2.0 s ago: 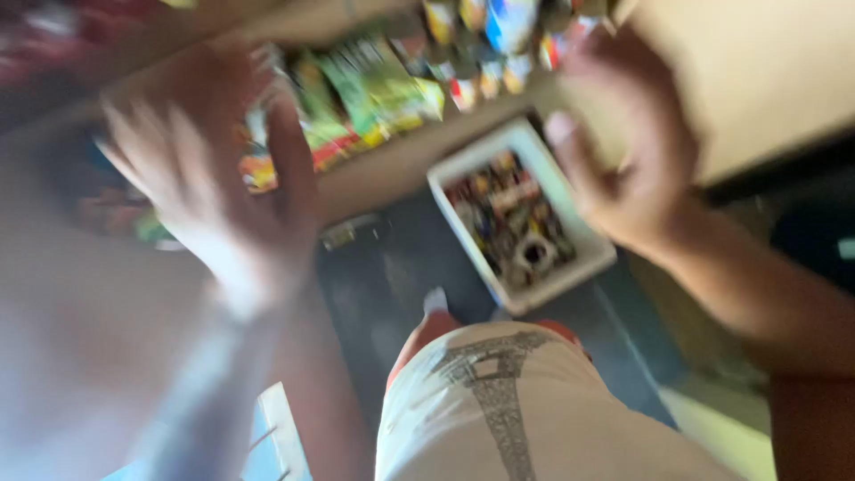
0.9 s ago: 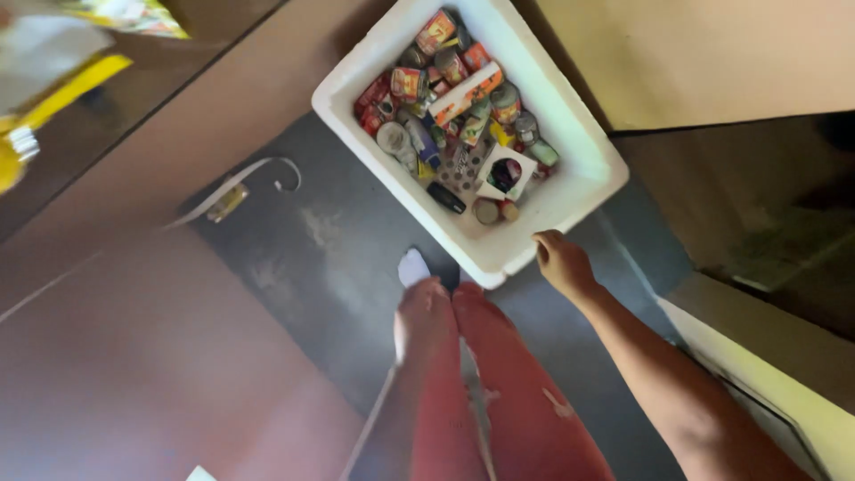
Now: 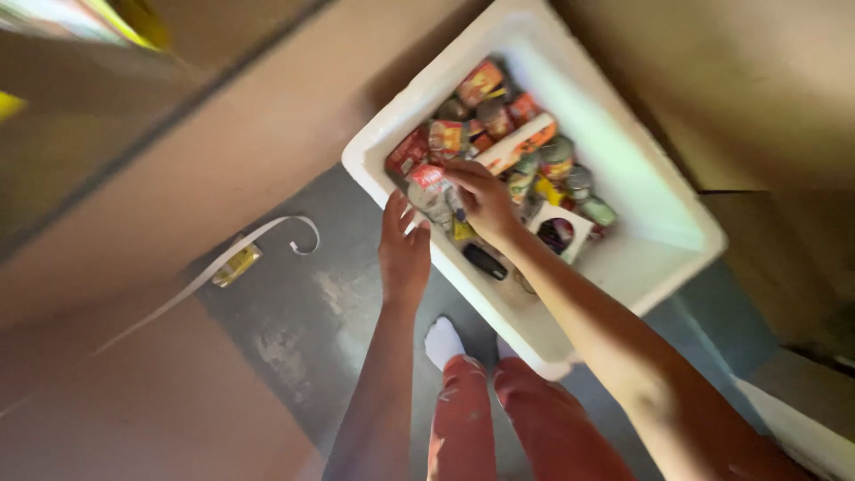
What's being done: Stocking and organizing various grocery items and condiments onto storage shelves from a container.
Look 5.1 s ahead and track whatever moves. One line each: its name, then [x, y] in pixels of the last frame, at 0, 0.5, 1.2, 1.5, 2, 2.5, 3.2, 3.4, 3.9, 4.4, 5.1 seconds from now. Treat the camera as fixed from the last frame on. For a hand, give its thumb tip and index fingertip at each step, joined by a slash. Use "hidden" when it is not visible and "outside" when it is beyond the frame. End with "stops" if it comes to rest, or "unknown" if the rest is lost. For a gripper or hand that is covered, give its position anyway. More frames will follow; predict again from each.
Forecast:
red coffee sachet: [427, 179] hidden hidden hidden hidden hidden hidden hidden hidden outside outside
long white sticker strip: [180, 294] [180, 294] [180, 294] [180, 294] [180, 294] [180, 294] [180, 294] [180, 294] [180, 294] [180, 294] outside
left hand: [427, 223]/[397, 190] [536, 424]/[497, 357] unknown
right hand: [458, 187]/[444, 172] [585, 480]/[560, 375] unknown

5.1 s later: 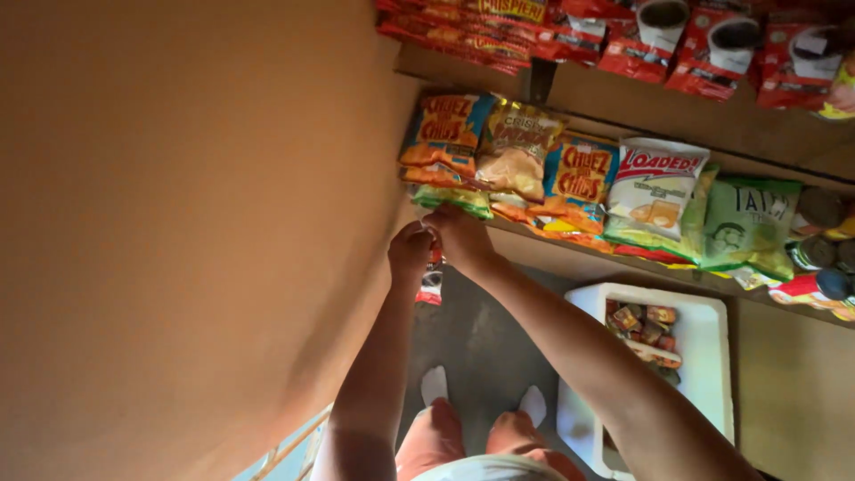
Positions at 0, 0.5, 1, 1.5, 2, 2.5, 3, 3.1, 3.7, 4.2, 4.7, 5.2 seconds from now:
red coffee sachet: [432, 277] [426, 278] [428, 280] [460, 274] outside outside outside outside outside outside [841, 152] [676, 41]
left hand: [428, 233]/[429, 233] [429, 231]/[432, 227] [430, 233]/[426, 223] [441, 227]/[450, 245] [653, 429]/[645, 431] outside outside outside outside outside [695, 178]/[749, 96] [670, 111]/[747, 28]
right hand: [433, 231]/[430, 229] [434, 228]/[431, 225] [432, 230]/[431, 220] [491, 265]/[492, 258] outside outside outside outside outside outside outside [714, 24]/[709, 17]

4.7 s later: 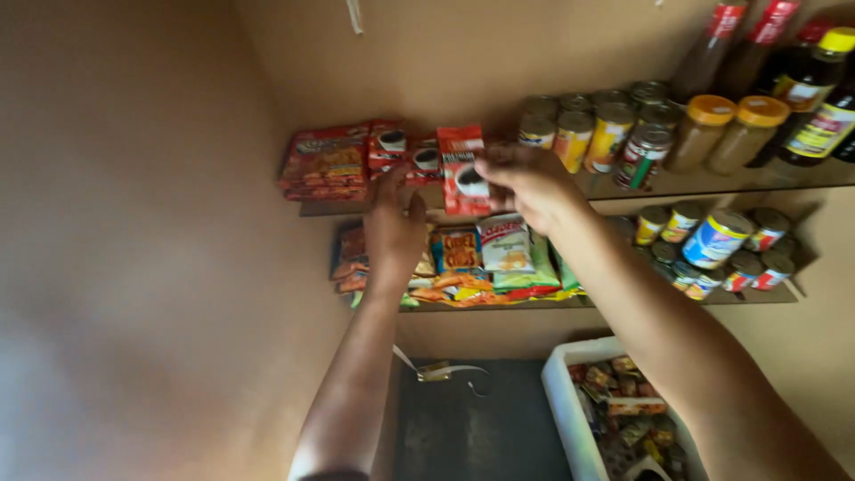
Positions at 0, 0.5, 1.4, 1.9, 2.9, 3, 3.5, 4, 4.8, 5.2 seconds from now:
red coffee sachet: [464, 170] [433, 159] [431, 150] [427, 153] hidden hidden hidden hidden hidden hidden
red coffee sachet: hidden hidden hidden hidden [586, 366] [586, 366] [586, 366] [586, 366] [583, 366] [638, 387]
left hand: [417, 199]/[407, 167] [420, 183]/[417, 147] [417, 184]/[418, 150] [417, 192]/[415, 149] [499, 455]/[499, 437] [519, 456]/[519, 437] outside/[600, 478] [578, 397]/[579, 385] [564, 383]/[560, 368] [608, 398]/[606, 382]
right hand: [482, 163]/[478, 157] [442, 147]/[441, 145] [435, 181]/[438, 147] [434, 190]/[439, 142] outside outside outside [566, 401]/[566, 397] [569, 384]/[574, 372] [653, 402]/[637, 390]

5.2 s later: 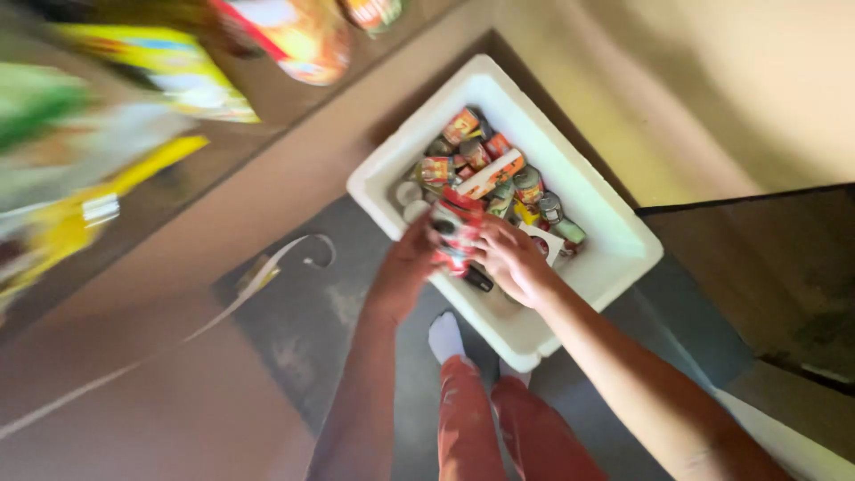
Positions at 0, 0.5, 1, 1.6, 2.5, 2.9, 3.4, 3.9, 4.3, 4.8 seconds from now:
red coffee sachet: [454, 230] outside hidden hidden outside outside outside outside outside [152, 449]
left hand: [437, 242]/[430, 210] outside/[502, 418] unknown
right hand: [491, 231]/[466, 215] [603, 394]/[562, 368] unknown

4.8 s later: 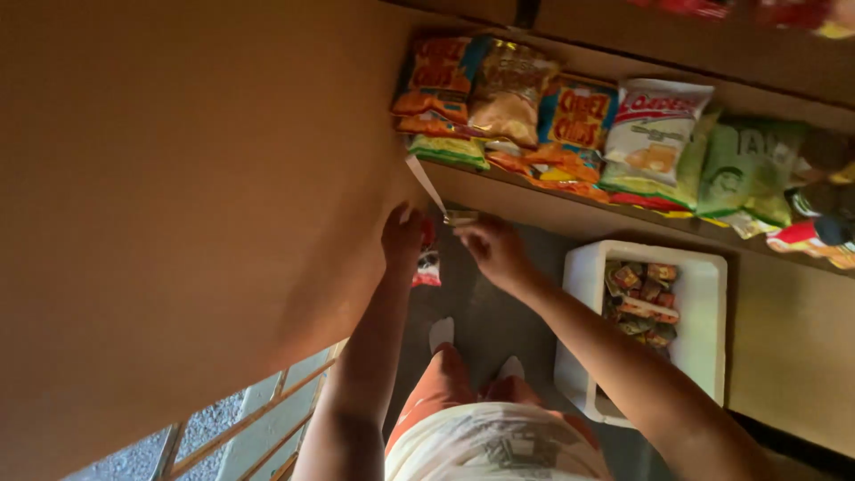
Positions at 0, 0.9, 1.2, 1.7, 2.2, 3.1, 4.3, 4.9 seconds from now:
red coffee sachet: [426, 258] [429, 234] [428, 234] [426, 237] [428, 237] [511, 298] outside outside
left hand: [418, 217]/[415, 208] [421, 186]/[420, 181] [422, 190]/[423, 180] [422, 188]/[426, 186] [421, 191]/[425, 184] [508, 262]/[513, 253] outside outside
right hand: [464, 238]/[458, 231] [425, 183]/[423, 179] [423, 183]/[421, 178] [423, 188]/[428, 188] [424, 188]/[423, 180] [547, 275]/[551, 264] outside outside

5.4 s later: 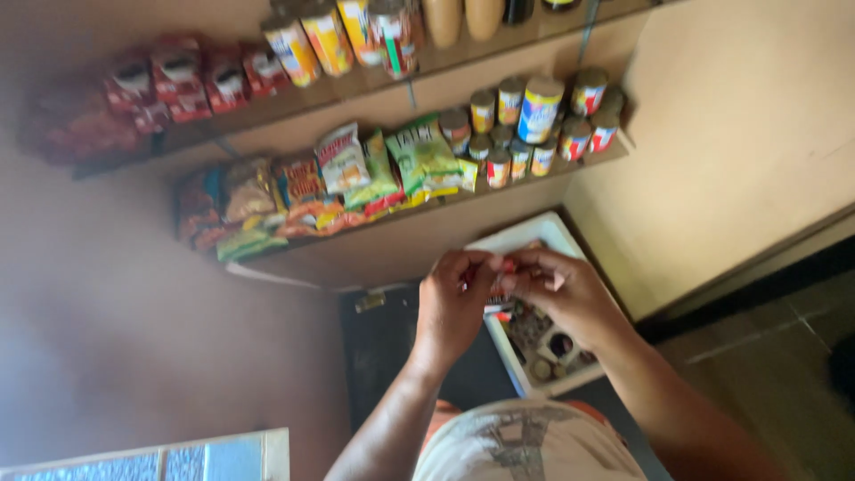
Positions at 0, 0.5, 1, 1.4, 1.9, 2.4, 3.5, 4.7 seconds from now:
red coffee sachet: [500, 287] [494, 309] [479, 282] [470, 216] [394, 192] [217, 74] [210, 73] hidden
left hand: [496, 262]/[491, 258] [496, 283]/[487, 279] [472, 254]/[466, 250] [456, 211]/[437, 184] [379, 207]/[378, 200] [201, 129]/[150, 101] [221, 119]/[175, 87] [431, 300]/[424, 282]
right hand: [511, 284]/[504, 268] [509, 293]/[504, 285] [487, 280]/[484, 256] [479, 240]/[479, 221] [415, 215]/[419, 193] [226, 73]/[239, 64] [236, 93]/[233, 67] [588, 334]/[587, 326]

